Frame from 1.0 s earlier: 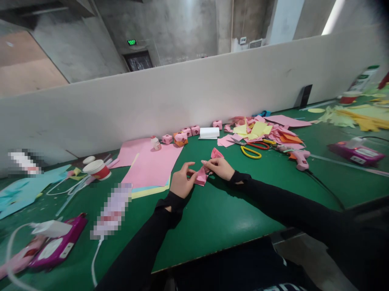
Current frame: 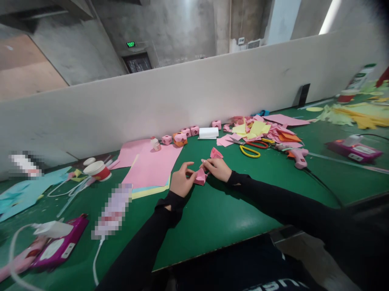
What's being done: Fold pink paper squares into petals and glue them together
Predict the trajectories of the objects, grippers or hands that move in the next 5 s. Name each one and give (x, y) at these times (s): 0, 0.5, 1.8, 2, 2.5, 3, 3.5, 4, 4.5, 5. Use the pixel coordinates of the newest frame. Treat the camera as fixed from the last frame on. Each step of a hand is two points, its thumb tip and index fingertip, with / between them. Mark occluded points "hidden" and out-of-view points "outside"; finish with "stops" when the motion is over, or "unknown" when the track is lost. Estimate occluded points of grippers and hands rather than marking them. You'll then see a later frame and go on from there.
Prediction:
folded pink paper petal: (201, 175) (203, 173) (218, 162) (218, 161) (217, 157) stops
small pink paper square: (199, 183) (199, 183) (199, 183) (199, 183) (201, 177) (200, 178) (198, 174) (196, 167) (201, 169) (203, 173)
left hand: (197, 173)/(195, 164) (197, 173)/(195, 164) (195, 170)/(195, 167) (195, 171)/(195, 167) (201, 182)/(197, 169) (197, 175)/(196, 168) (193, 167)/(190, 162) (191, 165)/(188, 163) (201, 172)/(195, 168) (202, 171)/(200, 176)
right hand: (201, 160)/(202, 170) (202, 168)/(202, 171) (219, 162)/(221, 161) (219, 159)/(222, 160) (213, 157)/(213, 152) (202, 179)/(198, 167) (200, 178)/(198, 164) (201, 169)/(200, 163) (202, 165)/(200, 164) (201, 166)/(205, 170)

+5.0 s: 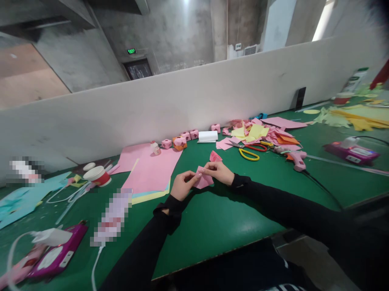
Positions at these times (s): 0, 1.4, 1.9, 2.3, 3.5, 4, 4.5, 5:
small pink paper square: (203, 178) (198, 177) (197, 172) (199, 172) (204, 178) (203, 177) (199, 168) (199, 165)
left hand: (202, 175)/(200, 180) (195, 171)/(194, 167) (192, 168)/(189, 169) (194, 170)/(190, 165) (201, 175)/(200, 179) (203, 177)/(199, 183) (199, 173)/(198, 174) (197, 171)/(197, 173)
right hand: (200, 170)/(205, 174) (199, 173)/(202, 175) (201, 172)/(200, 164) (202, 167)/(201, 164) (201, 167)/(205, 173) (203, 167)/(200, 163) (201, 172)/(197, 165) (203, 167)/(199, 160)

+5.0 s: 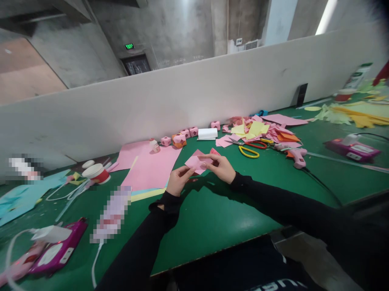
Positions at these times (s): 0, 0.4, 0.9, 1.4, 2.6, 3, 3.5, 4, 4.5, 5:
small pink paper square: (198, 162) (196, 164) (199, 164) (202, 167) (205, 167) (204, 168) (204, 170) (204, 171) (203, 173) (198, 166)
left hand: (196, 169)/(196, 170) (195, 169)/(195, 168) (199, 173)/(200, 171) (201, 175)/(201, 172) (196, 170)/(195, 167) (197, 170)/(195, 169) (196, 171)/(194, 172) (196, 170)/(195, 170) (195, 171)/(194, 171) (189, 166)/(188, 166)
right hand: (202, 164)/(198, 158) (200, 168)/(197, 161) (199, 174)/(195, 163) (200, 172)/(197, 166) (200, 170)/(197, 167) (200, 171)/(198, 169) (201, 171)/(199, 169) (200, 170)/(201, 169) (200, 169)/(201, 170) (202, 163)/(199, 158)

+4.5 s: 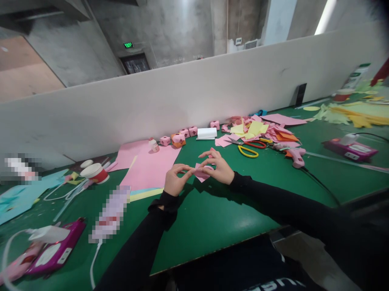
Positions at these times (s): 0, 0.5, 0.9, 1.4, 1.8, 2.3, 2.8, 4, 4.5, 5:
small pink paper square: (202, 172) (197, 165) (197, 166) (195, 169) (194, 169) (194, 168) (194, 174) stops
left hand: (195, 171)/(194, 170) (188, 165)/(187, 165) (195, 169)/(192, 164) (193, 169)/(191, 169) (195, 169)/(187, 159) (190, 167)/(183, 159) (192, 172)/(191, 161) (195, 169)/(188, 160) (192, 167)/(187, 162) (197, 171)/(190, 161)
right hand: (199, 168)/(200, 170) (201, 162)/(198, 157) (201, 167)/(198, 156) (198, 170)/(197, 165) (198, 169)/(200, 166) (198, 166)/(202, 167) (196, 173)/(193, 169) (198, 169)/(197, 167) (201, 171)/(195, 167) (198, 167)/(196, 165)

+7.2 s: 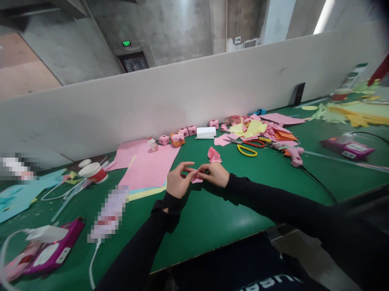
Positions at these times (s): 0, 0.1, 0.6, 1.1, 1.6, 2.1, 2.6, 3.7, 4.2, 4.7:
small pink paper square: (196, 177) (197, 178) (195, 176) (194, 171) (195, 173) (196, 168) (194, 171) (194, 174) (197, 173) (198, 173)
left hand: (196, 171)/(194, 164) (196, 171)/(194, 164) (194, 169)/(191, 160) (191, 166)/(189, 161) (195, 168)/(193, 164) (194, 170)/(194, 161) (195, 171)/(194, 163) (194, 174)/(195, 178) (195, 171)/(195, 173) (194, 172)/(195, 175)
right hand: (196, 175)/(196, 177) (197, 175)/(196, 178) (195, 173)/(194, 177) (195, 169)/(192, 170) (196, 172)/(194, 170) (198, 167)/(197, 165) (195, 170)/(190, 169) (194, 176)/(190, 168) (198, 170)/(198, 171) (198, 169)/(197, 169)

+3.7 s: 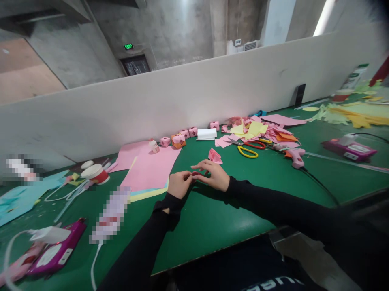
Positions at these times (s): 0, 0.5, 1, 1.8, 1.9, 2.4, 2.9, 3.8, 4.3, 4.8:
right hand: (195, 178)/(191, 169) (199, 172)/(199, 172) (199, 170)/(198, 171) (199, 174)/(199, 175) (199, 174)/(201, 176) (201, 171)/(203, 175) (199, 172)/(202, 176) (199, 171)/(199, 173) (203, 168)/(204, 170) (199, 173)/(202, 175)

